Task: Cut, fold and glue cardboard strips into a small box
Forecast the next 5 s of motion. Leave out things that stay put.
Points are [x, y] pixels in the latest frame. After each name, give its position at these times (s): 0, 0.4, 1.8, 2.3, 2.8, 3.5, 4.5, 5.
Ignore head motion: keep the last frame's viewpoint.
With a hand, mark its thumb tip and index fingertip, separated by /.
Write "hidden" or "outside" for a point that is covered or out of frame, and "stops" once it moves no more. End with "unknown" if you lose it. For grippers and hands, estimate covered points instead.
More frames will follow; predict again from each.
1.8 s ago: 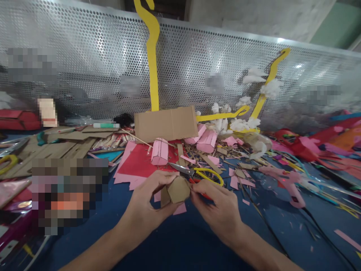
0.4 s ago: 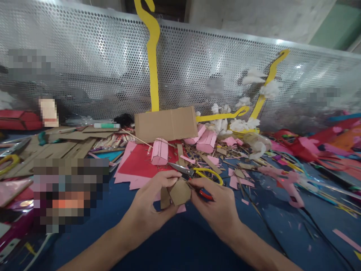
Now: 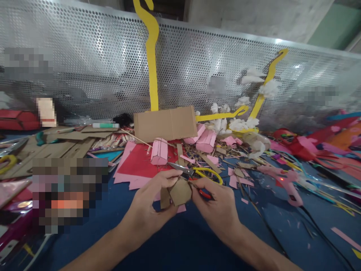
small hexagonal cardboard box: [180, 192] [180, 190] [170, 174] [173, 180] [174, 187] [175, 189] [178, 192] [178, 193]
left hand: [177, 203]/[179, 184] [178, 200]/[176, 184] [174, 179]/[174, 166] [171, 178]/[174, 169] [173, 175]/[175, 176] [177, 179]/[177, 171] [180, 186]/[178, 168] [181, 187]/[181, 172]
right hand: [194, 183]/[195, 196] [193, 183]/[190, 188] [184, 192]/[178, 183] [182, 192]/[181, 177] [180, 191]/[184, 189] [183, 184]/[184, 189] [185, 181]/[190, 190] [183, 182]/[191, 189]

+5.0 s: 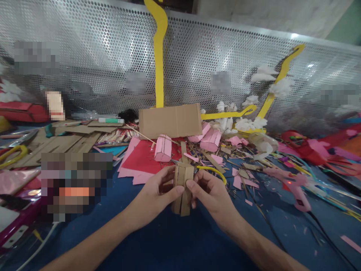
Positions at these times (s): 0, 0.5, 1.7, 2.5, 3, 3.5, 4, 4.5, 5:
small hexagonal cardboard box: [182, 190] [181, 191] [183, 192] [183, 182] [182, 181] [178, 173] stops
left hand: [185, 185]/[186, 170] [184, 181]/[184, 170] [184, 185]/[186, 168] [180, 184]/[180, 162] [180, 190]/[181, 164] [181, 186]/[182, 167] [182, 186]/[184, 170] [184, 188]/[182, 166] [185, 190]/[182, 166]
right hand: [187, 180]/[194, 187] [187, 181]/[195, 189] [184, 184]/[186, 187] [187, 180]/[191, 188] [187, 182]/[191, 190] [185, 185]/[191, 194] [186, 183]/[191, 193] [182, 187]/[190, 194] [184, 186]/[192, 193]

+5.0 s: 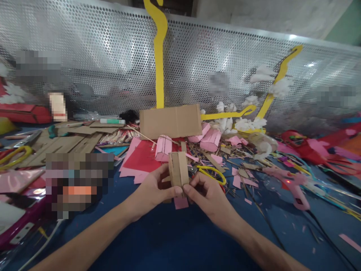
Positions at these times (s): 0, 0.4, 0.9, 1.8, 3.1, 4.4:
small hexagonal cardboard box: [178, 172] [179, 172] [181, 172] [182, 175] [166, 166] [161, 159]
pink hot glue gun: [289, 181] [289, 181] [289, 181] [289, 181] [289, 181] [220, 173]
left hand: [185, 188]/[182, 165] [183, 186]/[182, 169] [184, 185]/[183, 171] [183, 183]/[185, 171] [172, 171]/[171, 164] [170, 170]/[166, 163]
right hand: [184, 185]/[192, 192] [184, 185]/[191, 192] [182, 187]/[190, 195] [180, 191]/[186, 200] [298, 195]/[308, 199] [211, 180]/[205, 178]

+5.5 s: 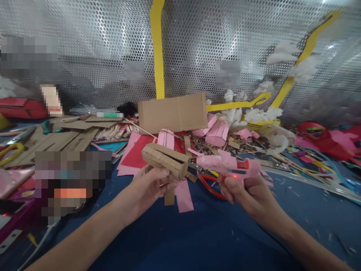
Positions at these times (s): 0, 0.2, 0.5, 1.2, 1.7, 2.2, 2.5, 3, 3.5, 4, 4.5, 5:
small hexagonal cardboard box: [165, 160] [166, 162] [167, 162] [167, 162] [167, 162] [167, 162] [167, 162] [166, 161] [162, 164] [161, 171] [164, 172] [165, 171]
pink hot glue gun: [230, 168] [231, 168] [231, 168] [231, 167] [232, 167] [231, 168] [231, 169] [230, 171] [232, 174] [231, 178] stops
left hand: [171, 170]/[172, 164] [170, 170]/[170, 166] [170, 169]/[172, 165] [170, 169]/[172, 166] [170, 169]/[170, 167] [171, 169]/[173, 164] [172, 170]/[174, 163] [175, 173]/[175, 166] [175, 175]/[167, 157] [175, 180]/[161, 158] [176, 180]/[165, 160] [180, 181]/[166, 158]
right hand: [224, 177]/[233, 202] [224, 177]/[236, 203] [224, 177]/[235, 203] [225, 176]/[237, 205] [225, 175]/[236, 204] [224, 177]/[235, 206] [224, 179]/[234, 206] [224, 179]/[234, 208] [228, 182]/[239, 214] [225, 187]/[231, 210] [224, 187]/[231, 213] [225, 185]/[235, 213]

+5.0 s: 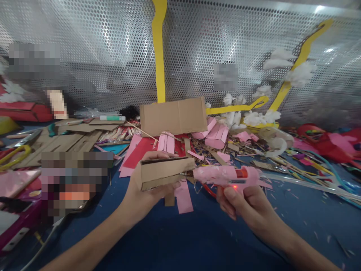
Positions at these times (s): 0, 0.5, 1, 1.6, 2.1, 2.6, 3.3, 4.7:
small hexagonal cardboard box: [166, 172] [165, 171] [164, 170] [161, 169] [159, 168] [151, 158] [152, 155] [171, 167]
pink hot glue gun: [229, 178] [229, 177] [231, 175] [232, 172] [232, 170] [232, 166] [321, 179] [331, 189]
left hand: [180, 182]/[167, 160] [179, 182]/[167, 159] [176, 179]/[167, 158] [176, 179]/[164, 154] [180, 173]/[168, 146] [165, 164]/[161, 149] [164, 161]/[161, 150] [174, 171]/[178, 166]
right hand: [222, 186]/[232, 213] [222, 185]/[234, 214] [225, 183]/[236, 214] [225, 180]/[238, 212] [225, 178]/[236, 208] [227, 171]/[235, 202] [313, 181]/[319, 196] [267, 223]/[258, 219]

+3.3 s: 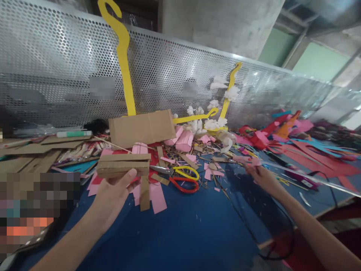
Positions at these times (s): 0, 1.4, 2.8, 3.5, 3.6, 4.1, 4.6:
small hexagonal cardboard box: [124, 166] [142, 173] [151, 177] stops
left hand: [136, 169]/[133, 160] [145, 175]/[150, 171] [147, 178]/[159, 178] stops
right hand: [246, 165]/[251, 174] [212, 198]/[208, 197] [165, 190]/[157, 188] [165, 189]/[158, 188] [166, 189]/[159, 188] [167, 191]/[161, 190] [166, 191]/[156, 190]

